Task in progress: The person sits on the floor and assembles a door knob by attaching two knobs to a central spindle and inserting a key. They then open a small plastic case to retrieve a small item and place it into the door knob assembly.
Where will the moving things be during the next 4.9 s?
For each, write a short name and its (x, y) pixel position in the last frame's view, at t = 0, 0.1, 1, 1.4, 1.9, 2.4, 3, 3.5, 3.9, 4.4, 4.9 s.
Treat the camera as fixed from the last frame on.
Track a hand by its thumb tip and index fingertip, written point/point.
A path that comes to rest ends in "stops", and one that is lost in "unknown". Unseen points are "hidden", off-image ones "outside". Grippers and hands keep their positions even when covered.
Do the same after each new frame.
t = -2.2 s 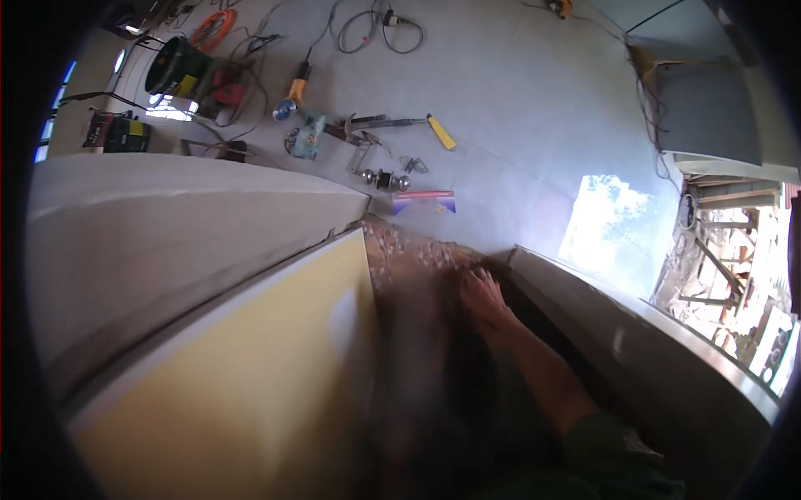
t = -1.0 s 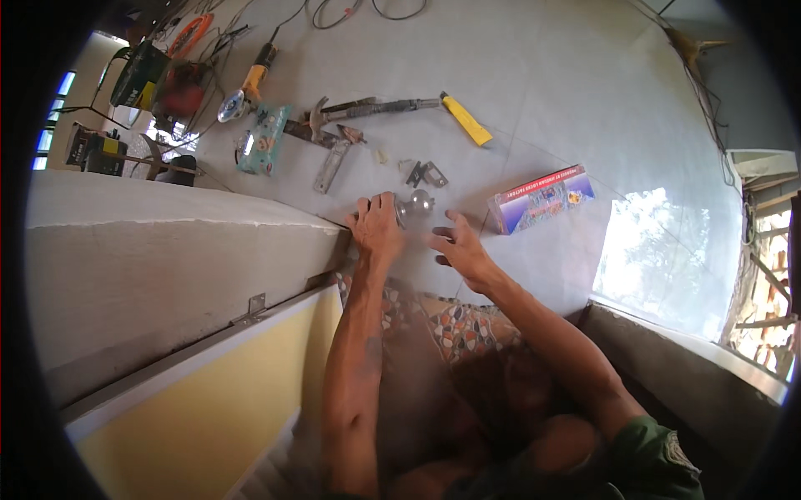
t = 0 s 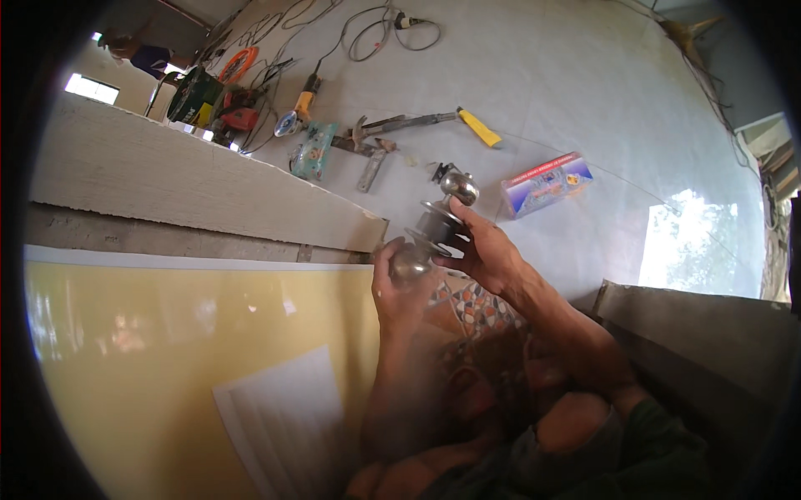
steel door knob assembly: (437, 224) (442, 227) (424, 244) (392, 281) (413, 265) (428, 270) (413, 273) (405, 277) (399, 275) (404, 275) (427, 275)
left hand: (438, 267)/(402, 237) (443, 271)/(411, 244) (381, 259)/(391, 259) (324, 286)/(357, 260) (351, 280)/(373, 258) (347, 259)/(377, 242) (347, 273)/(357, 234) (350, 269)/(352, 244) (340, 269)/(353, 255) (344, 270)/(352, 252) (379, 258)/(396, 268)
right hand: (455, 200)/(436, 211) (462, 200)/(441, 210) (447, 224)/(427, 236) (430, 274)/(413, 240) (451, 245)/(422, 233) (473, 219)/(447, 236) (455, 225)/(436, 257) (460, 217)/(432, 257) (456, 217)/(434, 253) (477, 214)/(428, 236) (456, 243)/(456, 253)

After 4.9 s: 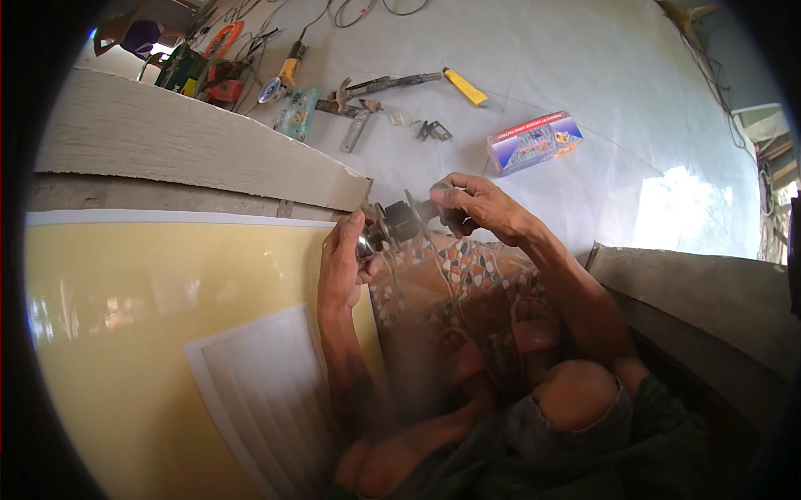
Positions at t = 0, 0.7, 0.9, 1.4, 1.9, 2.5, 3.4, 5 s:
steel door knob assembly: (400, 221) (425, 215) (420, 219) (413, 221) (431, 223) (443, 219) (443, 223) (441, 196)
left hand: (355, 212)/(373, 224) (397, 249)/(382, 211) (397, 244)/(386, 216) (384, 247)/(372, 212) (416, 263)/(390, 212) (429, 255)/(401, 203) (430, 261)/(411, 211) (402, 216)/(409, 178)
right hand: (434, 194)/(435, 206) (467, 169)/(454, 201) (460, 183)/(451, 207) (462, 175)/(446, 210) (467, 178)/(457, 203) (465, 189)/(442, 204) (461, 199)/(441, 214) (470, 216)/(455, 220)

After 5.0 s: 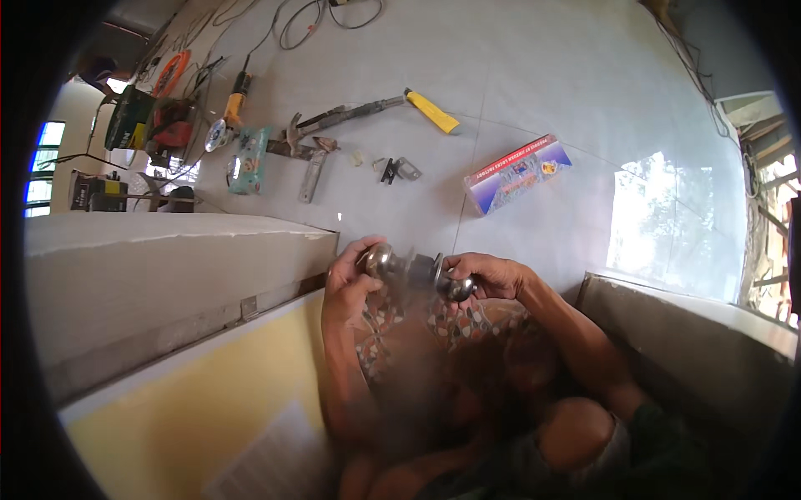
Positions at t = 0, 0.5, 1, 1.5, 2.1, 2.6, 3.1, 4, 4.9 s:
steel door knob assembly: (421, 272) (444, 235) (439, 220) (420, 222) (438, 223) stops
small clear plastic packet: (357, 157) (357, 157) (359, 188) (406, 242) (416, 259) (416, 279) (428, 285) (395, 305) (358, 201)
left hand: (378, 285)/(380, 239) (360, 187)/(347, 170) (367, 185)/(360, 175) (411, 248)/(409, 235) (412, 262)/(411, 252) (407, 272)/(400, 258) (422, 274)/(418, 272) (385, 302)/(377, 297) (419, 223)/(421, 219)
right hand: (453, 274)/(436, 275) (476, 252)/(472, 250) (469, 242)/(465, 236) (447, 230)/(446, 233) (470, 232)/(477, 237) (428, 276)/(418, 257) (438, 288)/(433, 274) (414, 299)/(407, 292) (438, 232)/(437, 229)

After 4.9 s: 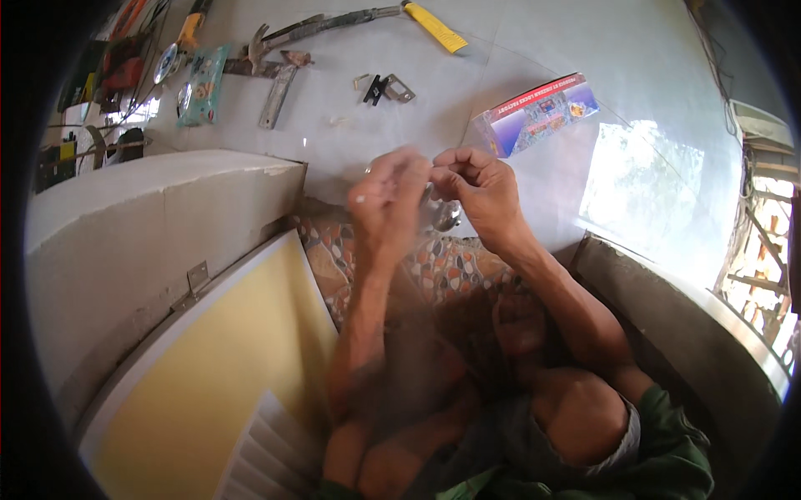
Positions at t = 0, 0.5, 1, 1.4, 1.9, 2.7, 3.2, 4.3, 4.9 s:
steel door knob assembly: (427, 200) (410, 187) (417, 188) (391, 306) (380, 356) (399, 274) (393, 299) (438, 187) (444, 186)
small metal pin key: (432, 165) (350, 220) (352, 227) (241, 276) (248, 285) (395, 306) (383, 302) (437, 220) (445, 221)
left hand: (418, 157)/(418, 152) (360, 220)/(350, 216) (361, 232)/(355, 218) (230, 301)/(226, 281) (255, 288)/(244, 276) (396, 323)/(383, 310) (386, 321)/(369, 315) (430, 224)/(429, 222) (440, 222)/(443, 226)
right hand: (438, 169)/(435, 165) (435, 217)/(446, 175) (461, 221)/(453, 173) (482, 257)/(439, 188) (452, 281)/(387, 299) (457, 252)/(388, 264) (445, 284)/(367, 265) (461, 203)/(441, 215) (463, 203)/(444, 215)

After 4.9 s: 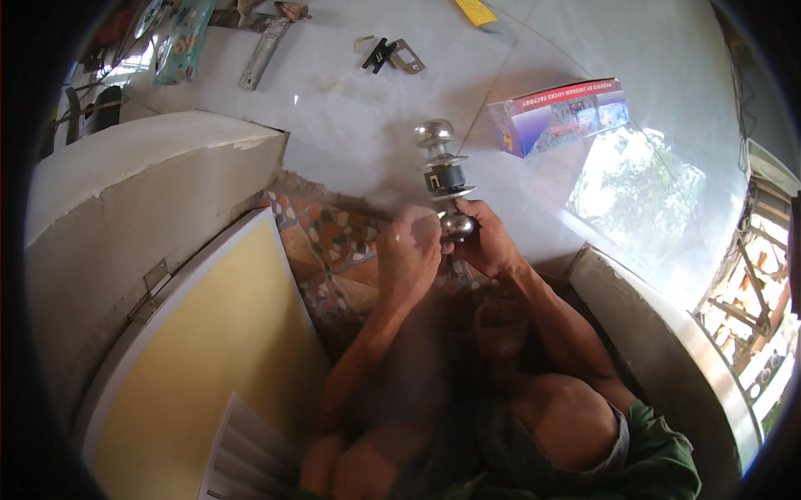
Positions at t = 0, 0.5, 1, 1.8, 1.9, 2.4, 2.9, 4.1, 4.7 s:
left hand: (434, 216)/(436, 220) (430, 214)/(432, 218) (424, 211)/(425, 216) (426, 215)/(425, 214) (424, 215)/(424, 215) (427, 213)/(429, 216) (429, 209)/(433, 213) (429, 205)/(429, 205) (436, 203)/(434, 205)

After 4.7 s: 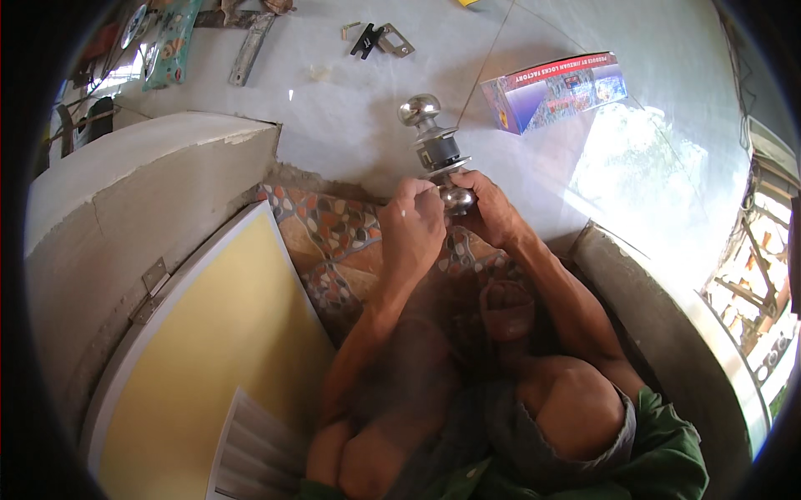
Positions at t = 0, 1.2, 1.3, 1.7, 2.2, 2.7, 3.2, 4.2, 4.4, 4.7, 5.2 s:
steel door knob assembly: (438, 152) (441, 153) (441, 153) (435, 155) (431, 157) (432, 156) (434, 156) (422, 163) stops
small metal pin key: (434, 189) (441, 189) (441, 189) (435, 190) (434, 191) (434, 192) (434, 195) (419, 197) stops
left hand: (434, 185)/(432, 187) (439, 194)/(437, 187) (439, 193)/(436, 187) (429, 192)/(427, 186) (433, 191)/(432, 190) (430, 193)/(436, 199) (435, 197)/(434, 197) (417, 199)/(413, 198) (416, 202)/(412, 199) (416, 198)/(411, 201) (419, 195)/(418, 199)
right hand: (454, 173)/(436, 183) (466, 170)/(439, 187) (465, 170)/(438, 188) (456, 172)/(433, 191) (450, 178)/(434, 190) (450, 179)/(434, 187) (450, 175)/(431, 189) (439, 189)/(421, 198) (439, 190)/(421, 199) (447, 193)/(426, 195) (447, 189)/(424, 194)

